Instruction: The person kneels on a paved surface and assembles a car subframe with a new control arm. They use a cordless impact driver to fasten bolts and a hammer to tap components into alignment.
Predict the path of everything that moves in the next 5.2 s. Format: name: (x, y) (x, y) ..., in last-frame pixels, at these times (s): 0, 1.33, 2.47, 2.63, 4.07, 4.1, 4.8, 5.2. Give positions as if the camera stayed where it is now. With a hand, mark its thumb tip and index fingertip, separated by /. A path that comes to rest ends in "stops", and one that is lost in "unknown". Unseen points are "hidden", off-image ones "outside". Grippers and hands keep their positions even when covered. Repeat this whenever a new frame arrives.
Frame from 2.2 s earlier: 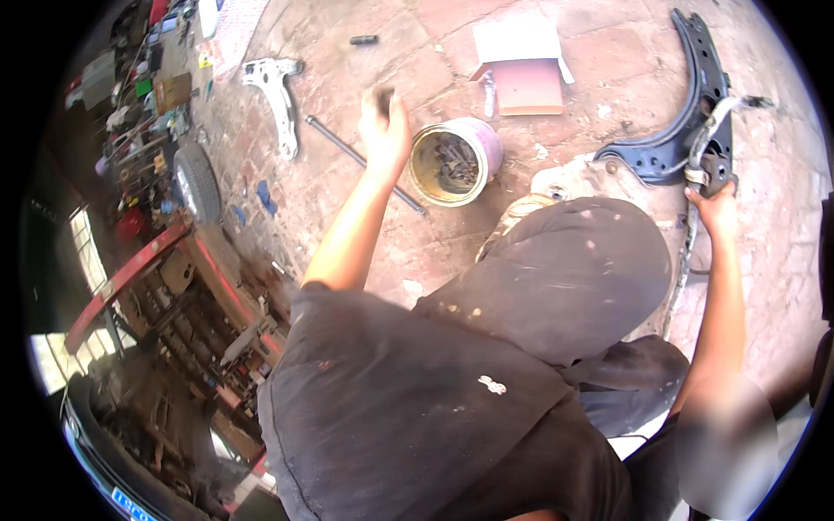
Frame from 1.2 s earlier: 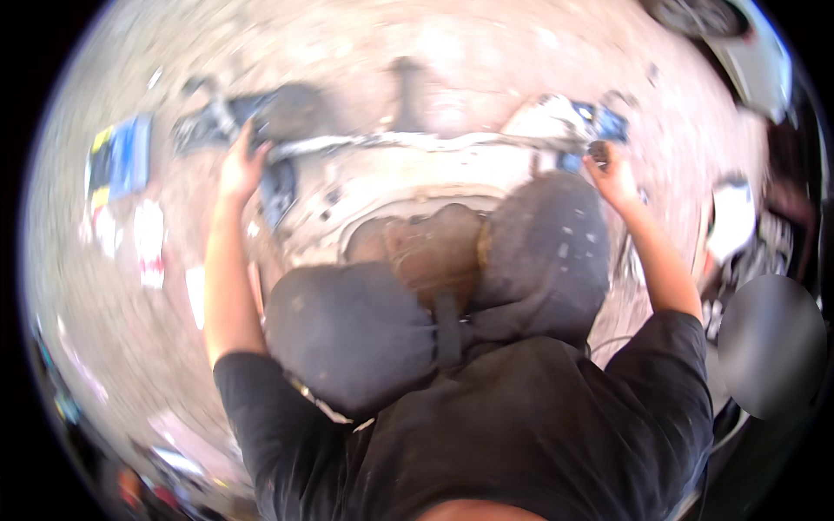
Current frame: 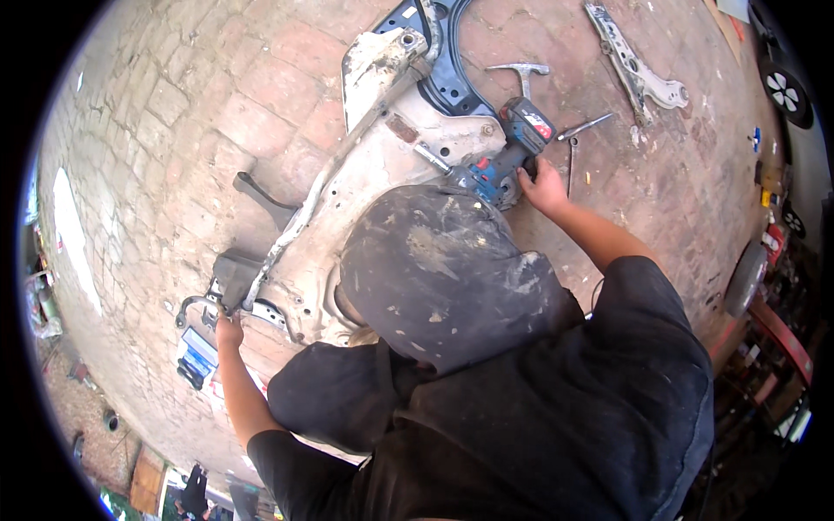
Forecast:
metal hammer: (525, 86) hidden (284, 213) (283, 220) (293, 232) (293, 232) (283, 222) (325, 226)
left hand: (235, 314)/(215, 299) (248, 279)/(226, 268) (262, 273)/(223, 270) (263, 270)/(222, 267) (262, 271)/(220, 279) (262, 272)/(220, 279) stops
right hand: (521, 173)/(533, 168) (573, 71)/(572, 69) (286, 290)/(278, 280) (290, 286)/(284, 273) (278, 273)/(268, 263) (278, 276)/(268, 266) (273, 264)/(267, 253) (315, 271)/(310, 255)

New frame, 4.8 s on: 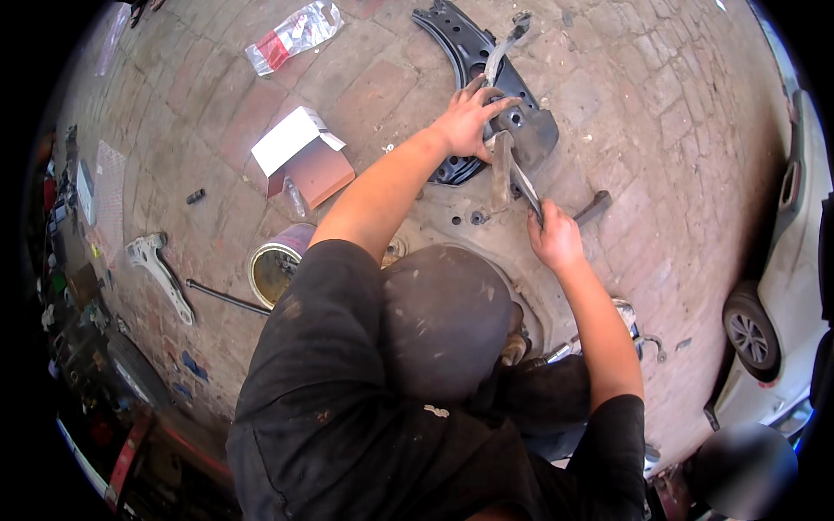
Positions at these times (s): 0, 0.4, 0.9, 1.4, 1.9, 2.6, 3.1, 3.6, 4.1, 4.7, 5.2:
metal hammer: (519, 178) (500, 232) (492, 218) (494, 235) (497, 254) (568, 318) (564, 304) (562, 303) (557, 304) (535, 186) (557, 149)
small dark bolts: hidden hidden (275, 159) (260, 259) (408, 208) (409, 121) (473, 124) (477, 128) (473, 122) hidden hidden
left hand: (489, 154)/(520, 101) (492, 158)/(520, 98) (290, 162)/(293, 160) (268, 253)/(265, 253) (416, 215)/(414, 205) (423, 130)/(417, 122) (484, 134)/(485, 124) (488, 137)/(481, 129) (486, 139)/(477, 108) (499, 164)/(479, 98) (507, 166)/(485, 98)
right hand: (530, 211)/(543, 206) (515, 264)/(527, 258) (521, 277)/(530, 267) (522, 269)/(529, 265) (534, 279)/(536, 270) (596, 342)/(603, 335) (590, 332)/(597, 324) (588, 331)/(595, 322) (581, 330)/(587, 320) (525, 229)/(528, 231) (537, 193)/(545, 196)

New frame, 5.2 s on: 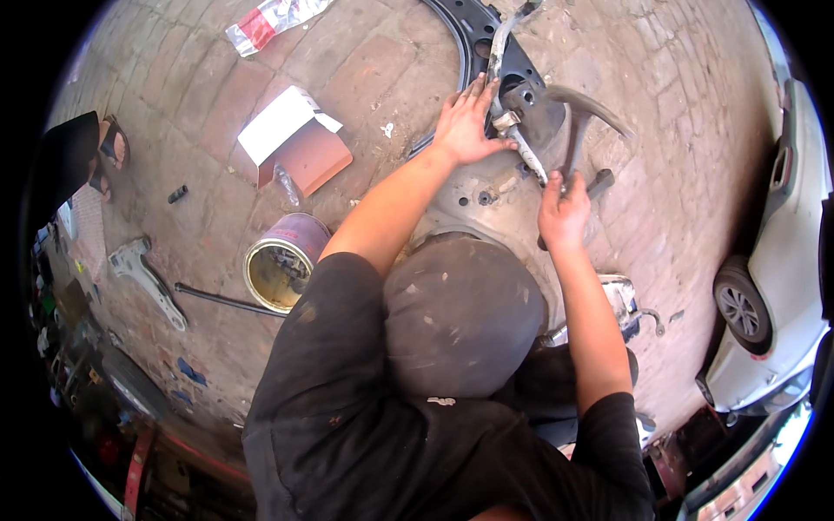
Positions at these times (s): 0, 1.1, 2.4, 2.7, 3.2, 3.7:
metal hammer: (577, 134) (548, 181) (560, 189) (541, 206) (485, 215) (476, 210)
small dark bolts: hidden (487, 128) (508, 112) hidden hidden hidden
left hand: (515, 146)/(493, 76) (474, 132)/(465, 119) (522, 127)/(515, 87) (523, 120)/(508, 94) (511, 105)/(482, 85) (492, 87)/(463, 79)
right hand: (552, 177)/(558, 180) (535, 216)/(543, 222) (541, 223)/(546, 222) (528, 236)/(534, 235) (498, 243)/(509, 234) (543, 267)/(550, 248)

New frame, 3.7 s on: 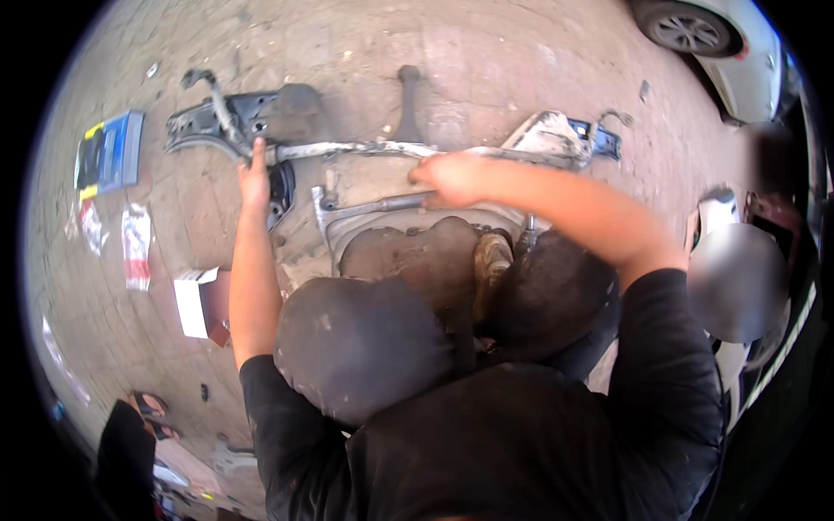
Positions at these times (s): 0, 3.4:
left hand: (258, 139)/(253, 150) (488, 168)/(466, 139)

